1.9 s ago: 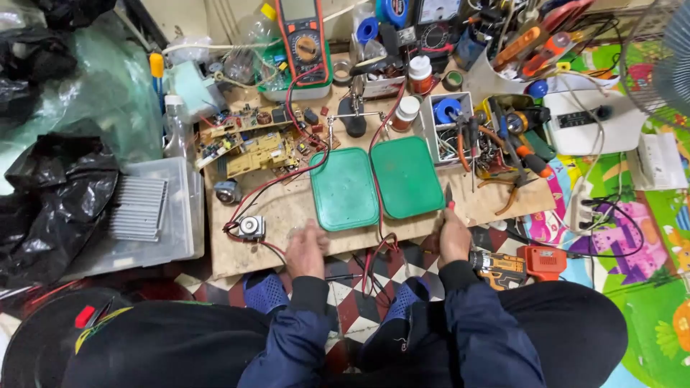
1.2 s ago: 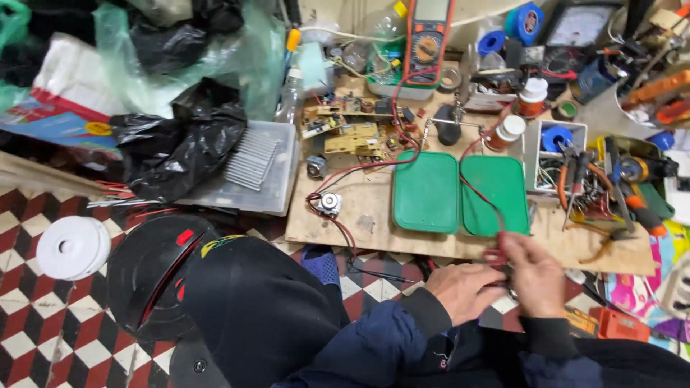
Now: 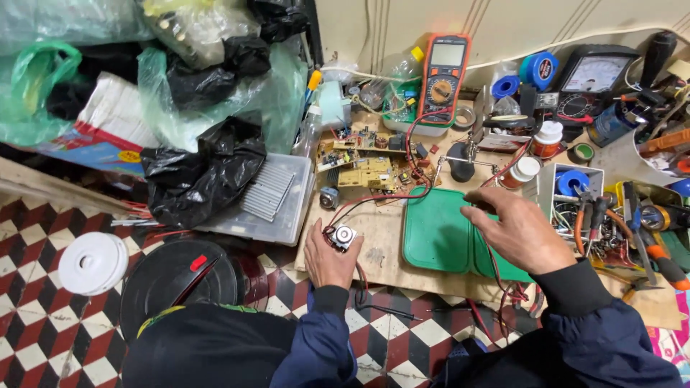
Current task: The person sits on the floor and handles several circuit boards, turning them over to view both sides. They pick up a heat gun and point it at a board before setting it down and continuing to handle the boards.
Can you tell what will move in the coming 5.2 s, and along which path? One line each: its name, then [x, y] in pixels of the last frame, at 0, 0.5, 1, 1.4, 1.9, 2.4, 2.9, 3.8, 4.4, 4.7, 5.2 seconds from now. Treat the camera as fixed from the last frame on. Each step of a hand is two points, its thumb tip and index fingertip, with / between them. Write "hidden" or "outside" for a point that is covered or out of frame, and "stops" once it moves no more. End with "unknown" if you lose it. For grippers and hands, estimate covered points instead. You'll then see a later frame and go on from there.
yellow circuit board with black block capacitors: [372, 143] [372, 143] [372, 143] [372, 143] [372, 143] [372, 143] [372, 143] [359, 144] [360, 129] [343, 99] [391, 166]
yellow circuit board with copper coil and green underside: [369, 175] [369, 175] [373, 166] [377, 165] [398, 156] stops
left hand: [360, 241]/[318, 221] [374, 206]/[359, 200] [356, 170]/[360, 179] [363, 179]/[368, 187] [389, 208]/[380, 214] [341, 185]/[328, 180] [378, 156]/[378, 154] [356, 148]/[362, 153] [359, 151]/[356, 147] [342, 138]/[345, 135] [365, 205]/[367, 187]
right hand: [468, 213]/[470, 205] [465, 221]/[465, 178] [463, 225]/[458, 194] [463, 231]/[456, 203] [460, 235]/[453, 208] [460, 239]/[457, 209] [460, 238]/[457, 209] [460, 239]/[456, 211] [461, 239]/[458, 212] [460, 240]/[458, 213] [488, 187]/[460, 185]

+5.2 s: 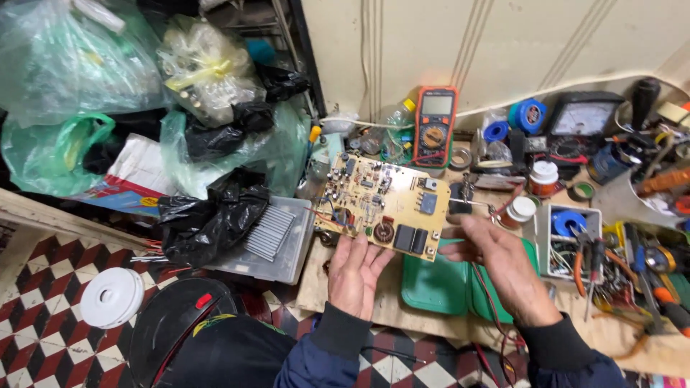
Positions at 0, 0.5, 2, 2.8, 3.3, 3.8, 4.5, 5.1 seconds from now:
yellow circuit board with black block capacitors: [383, 203] [394, 237] [388, 238] [386, 239] [387, 239] [387, 246] [488, 201] [517, 202]
clear plastic bottle with white cap: [313, 181] [313, 181] [313, 181] [313, 181] [313, 181] [313, 181] [313, 181] [344, 177]
left hand: [360, 239]/[363, 222] [371, 269]/[376, 261] [369, 278]/[367, 274] [369, 278]/[367, 273] [370, 278]/[371, 267] [373, 278]/[376, 265] [372, 226]/[372, 222] [346, 193]/[335, 175]
right hand: [473, 221]/[449, 219] [455, 249]/[446, 234] [450, 254]/[441, 245] [449, 254]/[441, 250] [449, 254]/[441, 255] [452, 253]/[443, 252] [557, 216]/[544, 218] [573, 228]/[565, 226]

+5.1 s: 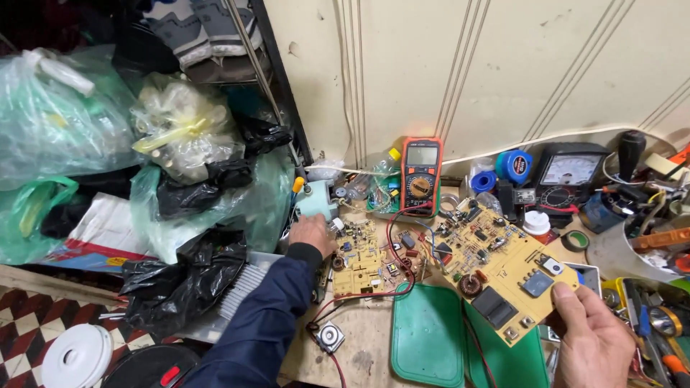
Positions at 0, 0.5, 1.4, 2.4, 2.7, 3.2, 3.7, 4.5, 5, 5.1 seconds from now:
yellow circuit board with black block capacitors: [501, 269] [496, 264] [478, 252] [469, 266] [466, 264] [476, 249] [387, 237] [367, 209] [380, 226] [382, 226]
yellow circuit board with copper coil and green underside: [364, 261] [364, 261] [364, 261] [367, 261] [371, 254] [336, 228] [242, 176] [242, 188] [252, 193] [257, 196]
clear plastic bottle with white cap: [326, 230] [358, 128] [371, 156] stops
left hand: [330, 243]/[318, 225] [359, 145]/[350, 119] [332, 185]/[326, 162] [343, 287]/[341, 278] [351, 267]/[355, 268] [312, 274]/[316, 267] [241, 241]/[234, 219] [233, 245]/[229, 227] [234, 244]/[236, 233] [236, 242]/[239, 230]
right hand: [564, 291]/[555, 288] [558, 292]/[562, 282] [542, 280]/[537, 271] [531, 283]/[524, 280] [529, 282]/[522, 276] [544, 276]/[534, 266] [418, 249]/[423, 242] [400, 230]/[403, 219] [422, 214]/[415, 210] [419, 214]/[414, 209]

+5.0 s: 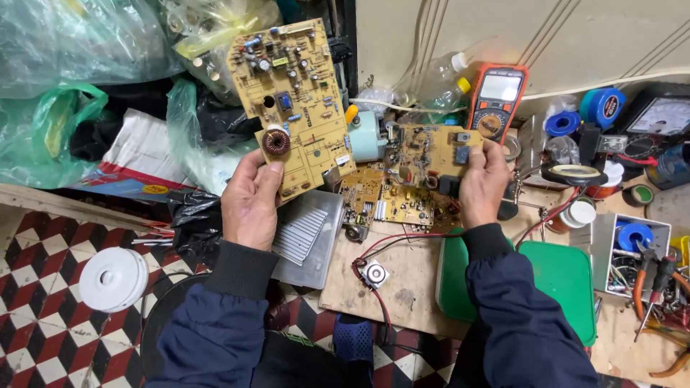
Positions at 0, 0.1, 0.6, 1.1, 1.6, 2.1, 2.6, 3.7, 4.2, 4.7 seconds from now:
yellow circuit board with black block capacitors: [433, 158] [434, 159] [460, 167] [420, 141] stops
yellow circuit board with copper coil and green underside: [294, 108] [300, 113] [392, 172] [466, 198] [471, 178] [474, 182] [470, 181] [463, 187] [474, 189] [471, 190]
left hand: [274, 168]/[274, 155] [276, 166]/[278, 153] [345, 188]/[352, 180] [401, 174]/[409, 167] [408, 179]/[412, 171] [417, 187]/[417, 164] [416, 187]/[415, 162] [415, 187]/[408, 164] [422, 189]/[419, 166] [424, 192]/[420, 170]
right hand: [482, 148]/[474, 142] [478, 148]/[472, 142] [499, 153]/[506, 139] [540, 201]/[516, 198] [532, 214]/[512, 211] [534, 218]/[519, 223] [531, 217]/[519, 224] [545, 212]/[528, 207] [556, 211]/[537, 216] [553, 213]/[537, 214]

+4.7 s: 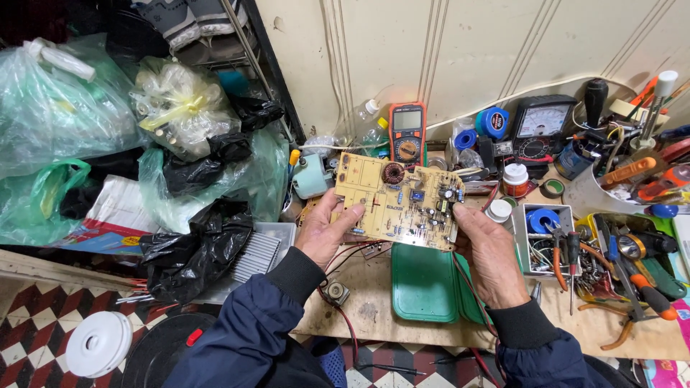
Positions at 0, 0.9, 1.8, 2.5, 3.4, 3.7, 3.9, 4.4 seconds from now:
left hand: [360, 208]/[357, 192] [353, 207]/[349, 188] [347, 199]/[338, 183] [359, 205]/[357, 201] [342, 193]/[340, 179] [343, 193]/[343, 179] [342, 192]/[343, 179] [342, 199]/[346, 182]
right hand: [460, 209]/[451, 213] [455, 206]/[443, 210] [444, 225]/[437, 208] [429, 241]/[428, 218] [453, 229]/[447, 216] [452, 229]/[448, 214] [453, 230]/[448, 215] [455, 232]/[454, 214]

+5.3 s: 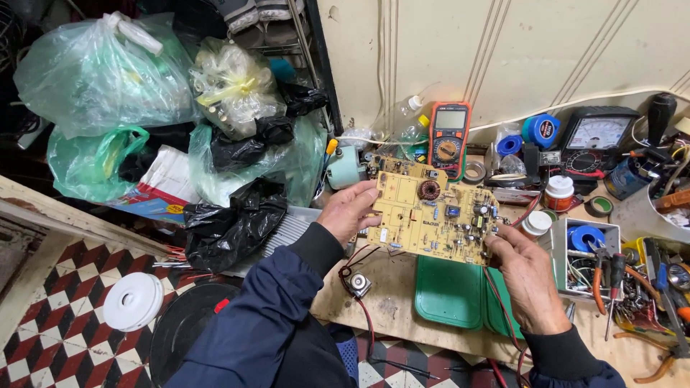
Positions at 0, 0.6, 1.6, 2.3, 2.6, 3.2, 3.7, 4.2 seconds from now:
left hand: [373, 193]/[382, 186] [372, 193]/[378, 181] [369, 190]/[380, 182] [370, 188]/[380, 181] [374, 192]/[381, 181] [377, 192]/[375, 165] [363, 194]/[387, 170] [377, 192]/[380, 181]
right hand: [491, 242]/[491, 226] [491, 241]/[489, 225] [490, 238]/[487, 223] [476, 234]/[487, 222] [480, 235]/[495, 217] [496, 282]/[476, 229] [480, 274]/[480, 222] [480, 271]/[476, 222]

